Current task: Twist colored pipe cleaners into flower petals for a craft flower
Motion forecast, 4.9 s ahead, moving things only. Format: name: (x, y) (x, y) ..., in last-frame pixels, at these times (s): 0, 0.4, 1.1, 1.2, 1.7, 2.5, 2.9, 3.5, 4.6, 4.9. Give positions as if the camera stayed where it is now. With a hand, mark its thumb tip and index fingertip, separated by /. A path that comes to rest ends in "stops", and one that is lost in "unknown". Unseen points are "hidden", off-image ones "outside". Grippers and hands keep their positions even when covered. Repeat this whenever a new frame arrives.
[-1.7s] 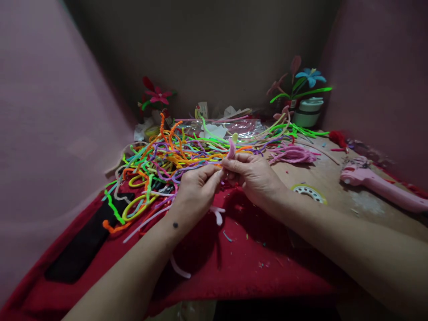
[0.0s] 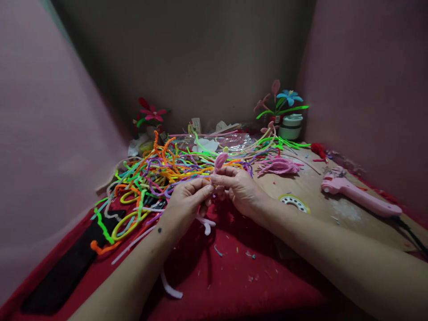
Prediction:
pink pipe cleaner petal: (220, 163) (223, 169) (197, 152) (191, 152) (269, 164) (275, 165) (284, 174) hidden hidden hidden
left hand: (216, 186)/(215, 198) (218, 190)/(211, 202) (201, 176)/(200, 184) (197, 174)/(196, 180) (262, 168)/(257, 174) (265, 161)/(263, 167) (275, 178)/(271, 179) (270, 163)/(267, 166) (265, 169)/(270, 175) (282, 174)/(285, 163)
right hand: (210, 177)/(216, 175) (213, 169)/(212, 173) (217, 163)/(218, 176) (217, 164)/(220, 182) (232, 218)/(238, 222) (231, 206)/(236, 210) (227, 209)/(234, 213) (226, 211)/(232, 213) stops

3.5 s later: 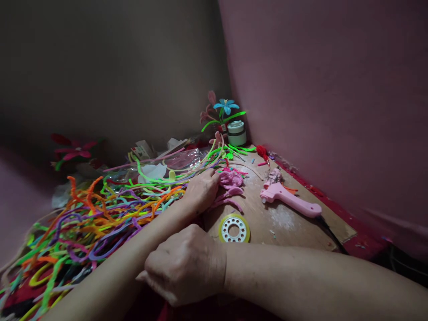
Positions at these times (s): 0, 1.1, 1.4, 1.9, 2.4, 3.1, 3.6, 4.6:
tangle of multicolored pipe cleaners: (97, 223) (97, 223) (97, 223) (97, 223) (97, 223) (97, 223) (106, 223) (125, 223)
left hand: (217, 182)/(217, 184) (212, 190)/(219, 195) (226, 194)/(229, 180) (210, 186)/(211, 176) (112, 198)/(119, 194) (132, 255)/(149, 241) unknown
right hand: (129, 292)/(157, 275) (123, 299)/(157, 275) (127, 293)/(158, 275) (140, 290)/(159, 287) (142, 298)/(159, 299) (148, 294)/(163, 299) (149, 294)/(163, 302) (152, 292)/(166, 301)

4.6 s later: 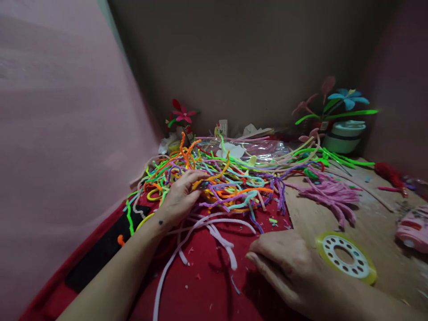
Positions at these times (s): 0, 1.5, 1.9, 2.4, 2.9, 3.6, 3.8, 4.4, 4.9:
clear plastic bag of pipe cleaners: (257, 151) (257, 151) (257, 151) (257, 151) (258, 151) (247, 165) (246, 166) (257, 146) (266, 145)
left hand: (203, 188)/(211, 179) (263, 173)/(265, 175) (253, 169)/(256, 159) (238, 178)/(242, 179) (232, 154)/(241, 135) (216, 170)/(218, 172) (216, 170)/(220, 171) (222, 157)/(227, 151) (227, 157)/(234, 153)
right hand: (253, 257)/(261, 273) (251, 253)/(258, 264) (250, 253)/(249, 262) (272, 254)/(268, 261) (285, 255)/(279, 257) (404, 234)/(375, 238) (411, 234)/(377, 239) (404, 232)/(369, 233) (385, 229)/(367, 234)

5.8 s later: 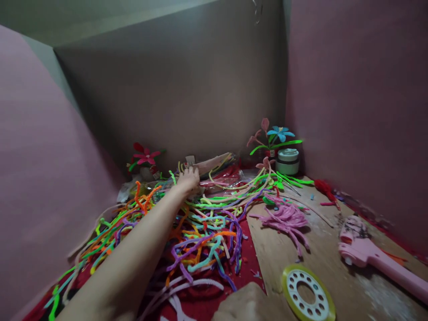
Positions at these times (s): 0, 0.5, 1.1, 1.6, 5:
tangle of multicolored pipe cleaners: (177, 229) (177, 229) (177, 229) (177, 229) (175, 242)
left hand: (199, 191)/(198, 169) (199, 193)/(197, 172) (199, 191)/(196, 169) (203, 185)/(203, 174) (165, 246)/(171, 224)
right hand: (311, 253)/(325, 269) (277, 274)/(282, 285) (305, 255)/(314, 267) (310, 253)/(318, 269) unknown

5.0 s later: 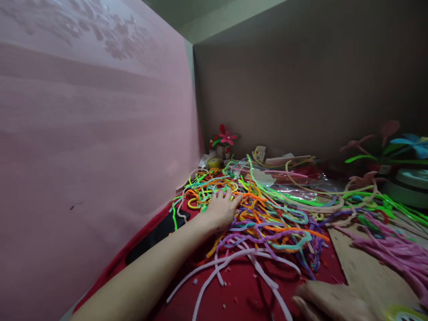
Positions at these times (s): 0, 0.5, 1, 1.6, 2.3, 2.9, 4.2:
tangle of multicolored pipe cleaners: (247, 210) (247, 210) (247, 212) (237, 203) (237, 194) (242, 192) (242, 197)
left hand: (237, 209)/(241, 195) (238, 209)/(242, 195) (237, 209)/(242, 194) (209, 184)/(212, 181) (215, 182)/(215, 177) (244, 211)/(250, 202) (246, 217)/(254, 210)

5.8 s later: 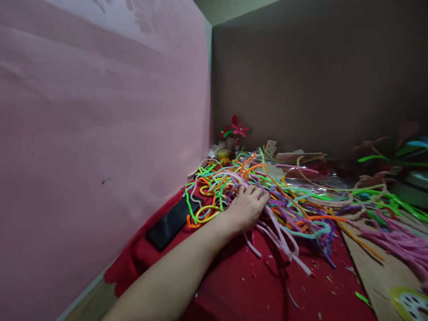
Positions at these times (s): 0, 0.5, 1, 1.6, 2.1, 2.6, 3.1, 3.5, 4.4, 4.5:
orange pipe cleaner: (348, 230) (348, 230) (338, 193) (327, 153) (342, 145) (340, 112) (426, 102) (420, 126) (376, 167) (384, 167)
orange pipe cleaner: hidden hidden hidden (212, 123) (209, 111) (268, 144) (300, 148) (308, 155) (295, 178) (296, 179)
light blue pipe cleaner: hidden hidden hidden (216, 150) (217, 131) (217, 138) (217, 144) (194, 157) (194, 191) (194, 196)
long pink pipe cleaner: hidden hidden hidden (302, 167) (309, 167) (333, 163) (321, 171) (316, 168) (313, 166) (313, 167)
left hand: (261, 208)/(269, 197) (208, 147)/(210, 142) unknown

